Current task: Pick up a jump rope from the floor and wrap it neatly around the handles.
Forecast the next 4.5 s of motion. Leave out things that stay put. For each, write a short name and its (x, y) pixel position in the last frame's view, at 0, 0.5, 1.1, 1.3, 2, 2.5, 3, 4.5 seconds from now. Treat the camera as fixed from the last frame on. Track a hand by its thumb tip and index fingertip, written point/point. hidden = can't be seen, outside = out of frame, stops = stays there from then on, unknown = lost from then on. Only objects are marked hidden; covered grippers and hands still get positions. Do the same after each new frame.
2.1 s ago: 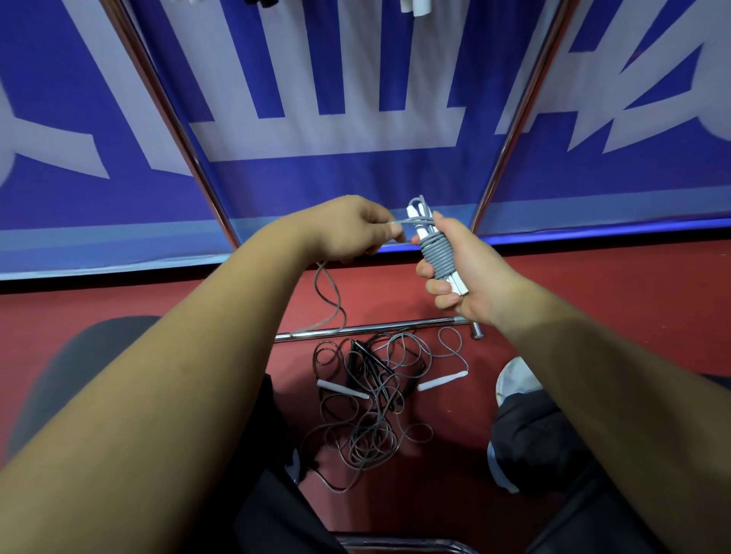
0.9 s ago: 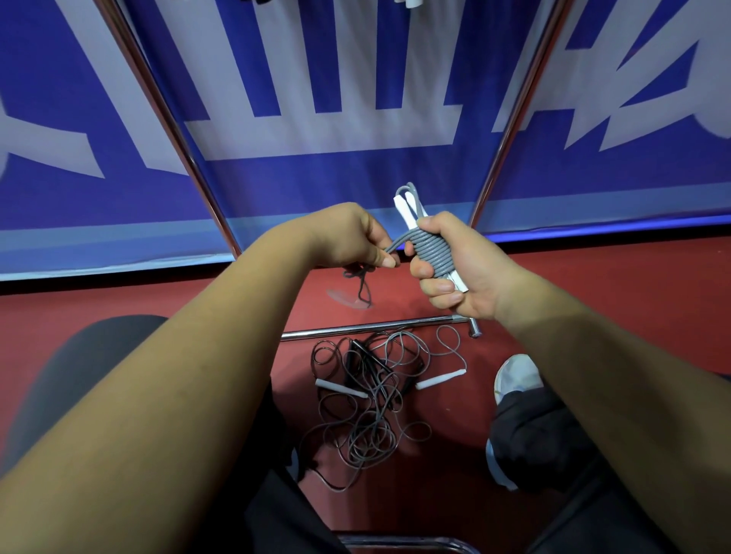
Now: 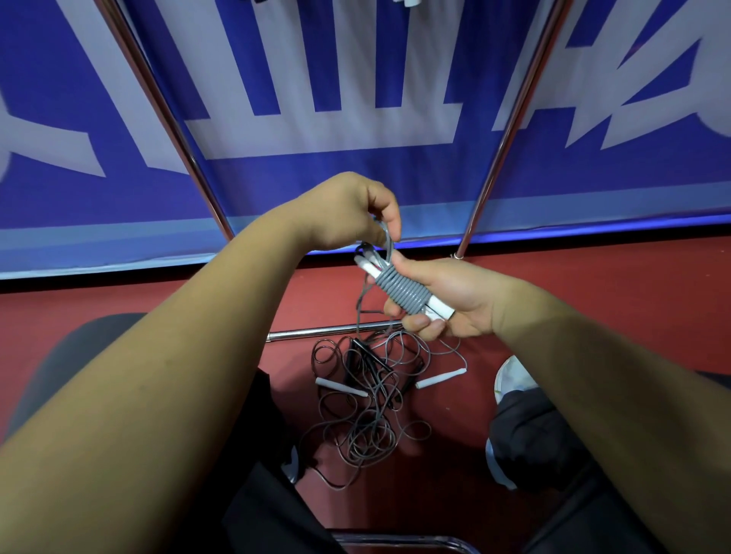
gray jump rope with white handles: (403, 288) (428, 262) (444, 244) (445, 245) (423, 258) (410, 302) (419, 288) (427, 272)
left hand: (378, 244)/(392, 236) (377, 258)/(376, 247) (392, 220)/(407, 230) (395, 220)/(406, 238) (387, 263)/(384, 267) (387, 255)/(397, 248) (380, 240)/(388, 237) (385, 274)/(374, 271)
right hand: (388, 256)/(371, 287) (419, 228)/(409, 254) (436, 211)/(424, 240) (439, 214)/(423, 242) (404, 230)/(398, 263) (378, 279)/(373, 307) (396, 264)/(390, 282) (407, 231)/(398, 266)

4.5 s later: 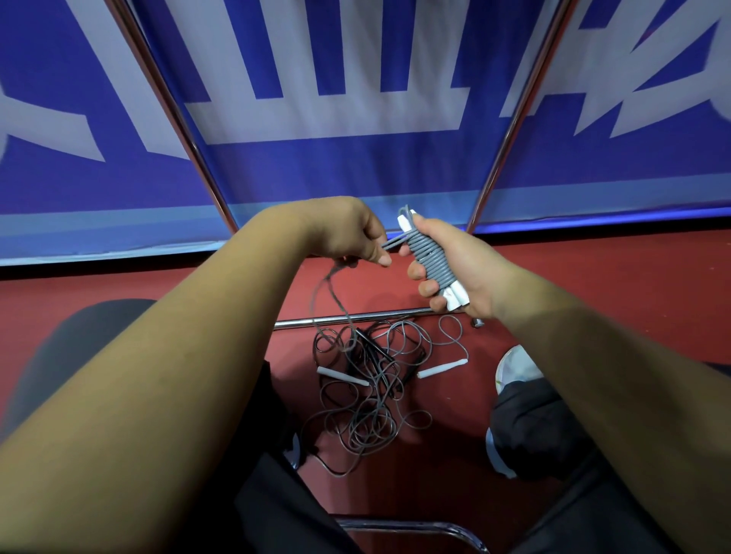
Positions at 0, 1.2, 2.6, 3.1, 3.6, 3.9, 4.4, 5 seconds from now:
gray jump rope with white handles: (432, 260) (429, 278) (432, 264) (421, 289) (422, 296) (430, 282) (430, 273) (435, 260)
left hand: (389, 262)/(378, 259) (393, 231)/(404, 224) (390, 275)/(388, 266) (373, 269)/(384, 268) (392, 235)/(405, 228) (397, 242)/(406, 234) (403, 261)/(394, 251) (411, 226)/(386, 242)
right hand: (412, 218)/(402, 255) (399, 247)/(393, 264) (411, 218)/(401, 260) (389, 248)/(367, 305) (384, 260)/(372, 282) (405, 261)/(400, 267) (412, 228)/(404, 258) (427, 214)/(418, 235)

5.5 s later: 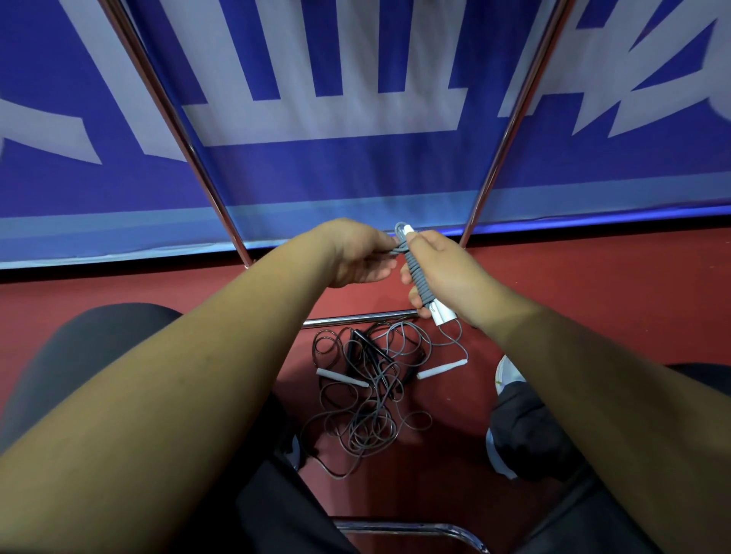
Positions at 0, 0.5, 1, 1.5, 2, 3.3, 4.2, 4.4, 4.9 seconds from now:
gray jump rope with white handles: (419, 276) (426, 271) (430, 268) (432, 271) (436, 276) (440, 272) (426, 278) (421, 274) (414, 244)
left hand: (393, 242)/(397, 250) (393, 243)/(401, 232) (392, 246)/(404, 226) (394, 239)/(400, 230) (401, 243)/(407, 235) (411, 216)/(412, 223) (377, 183)/(384, 195) (389, 173)/(391, 187) (413, 183)/(412, 191)
right hand: (403, 227)/(400, 248) (416, 220)/(413, 243) (422, 223)/(413, 240) (421, 226)/(406, 254) (419, 232)/(405, 251) (419, 231)/(412, 245) (388, 238)/(389, 247) (386, 230)/(388, 241) (426, 211)/(427, 212)

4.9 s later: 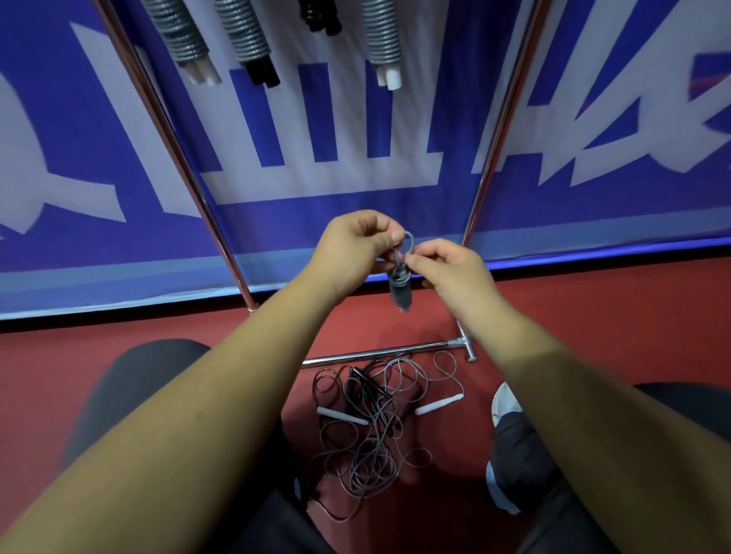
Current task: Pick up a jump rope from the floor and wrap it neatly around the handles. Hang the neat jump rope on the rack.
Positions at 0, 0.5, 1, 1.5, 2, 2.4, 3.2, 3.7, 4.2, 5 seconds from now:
gray jump rope with white handles: (401, 286) (416, 297) (462, 177) outside (456, 9) (440, 40) stops
gray jump rope with black handles: (376, 440) (376, 440) (376, 440) (376, 440) (376, 440) (376, 440) (376, 440) (373, 402) (370, 391) (352, 362)
left hand: (396, 237)/(395, 243) (434, 237)/(427, 242) (503, 43)/(463, 24) outside outside (413, 120)/(420, 114) (358, 382)/(362, 392) (356, 407)/(362, 395) (364, 365)/(364, 370) (358, 129)/(378, 144)
right hand: (408, 258)/(410, 259) (438, 249)/(436, 253) (509, 49)/(501, 60) outside outside (464, 108)/(455, 116) (406, 381)/(403, 390) (396, 402)/(400, 418) (398, 388)/(397, 392) (389, 281)/(393, 290)

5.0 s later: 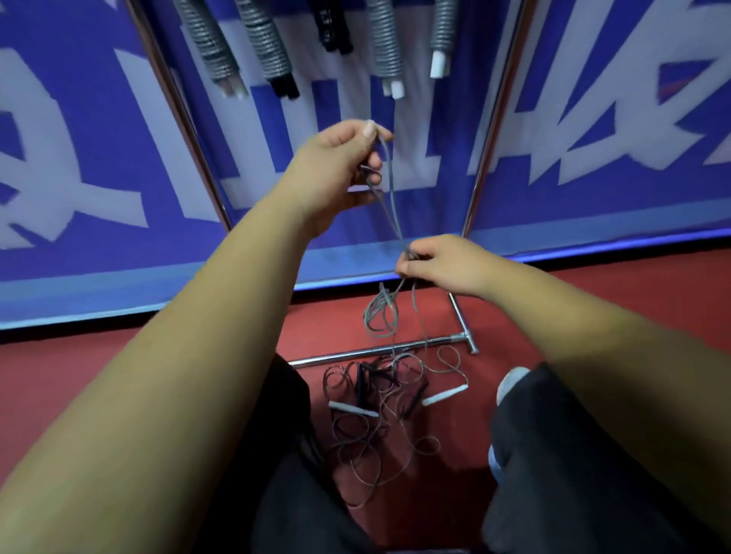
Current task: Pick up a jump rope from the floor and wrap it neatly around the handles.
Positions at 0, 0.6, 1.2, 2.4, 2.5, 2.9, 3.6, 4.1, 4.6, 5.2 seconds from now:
gray jump rope with black handles: (391, 291) (411, 274) (398, 283) (413, 282) (408, 282) (401, 280) (407, 274) (387, 278) (408, 290) (411, 310)
left hand: (375, 130)/(391, 142) (409, 278)/(410, 256) (326, 294)/(331, 288) (386, 234)/(391, 244) (381, 230)/(385, 240) (407, 245)/(392, 243) (380, 274)/(389, 269) (327, 275)/(334, 263) (387, 261)/(394, 273) (419, 316)/(422, 294)
right hand: (400, 266)/(404, 274) (414, 226)/(411, 230) (453, 222)/(451, 228) (418, 256)/(408, 259) (409, 267)/(397, 270) (400, 253)/(405, 264) (418, 242)/(413, 252) (453, 245)/(448, 245) (425, 218)/(416, 220) (461, 220)/(447, 231)

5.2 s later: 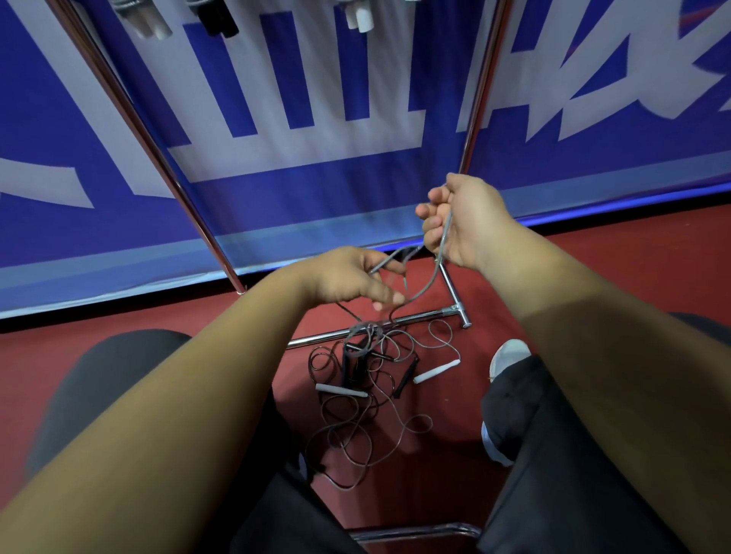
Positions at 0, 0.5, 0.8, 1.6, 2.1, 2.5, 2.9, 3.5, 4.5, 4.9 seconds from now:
gray jump rope with black handles: (388, 303) (384, 318) (382, 306) (354, 289) (383, 291) (368, 288) (359, 290) (385, 295) (409, 280) (393, 275)
left hand: (402, 302)/(406, 275) (415, 300)/(419, 284) (407, 270)/(403, 280) (363, 247)/(375, 244) (375, 227)/(379, 233) (350, 197)/(359, 205) (365, 275)/(377, 257) (380, 246)/(382, 240) (344, 225)/(350, 231) (360, 217)/(378, 227)
right hand: (449, 185)/(432, 200) (447, 178)/(414, 196) (439, 174)/(412, 221) (393, 223)/(389, 231) (407, 226)/(397, 230) (376, 264)/(371, 268) (392, 206)/(393, 214) (401, 235)/(390, 245) (405, 233)/(407, 237) (394, 227)/(382, 227)

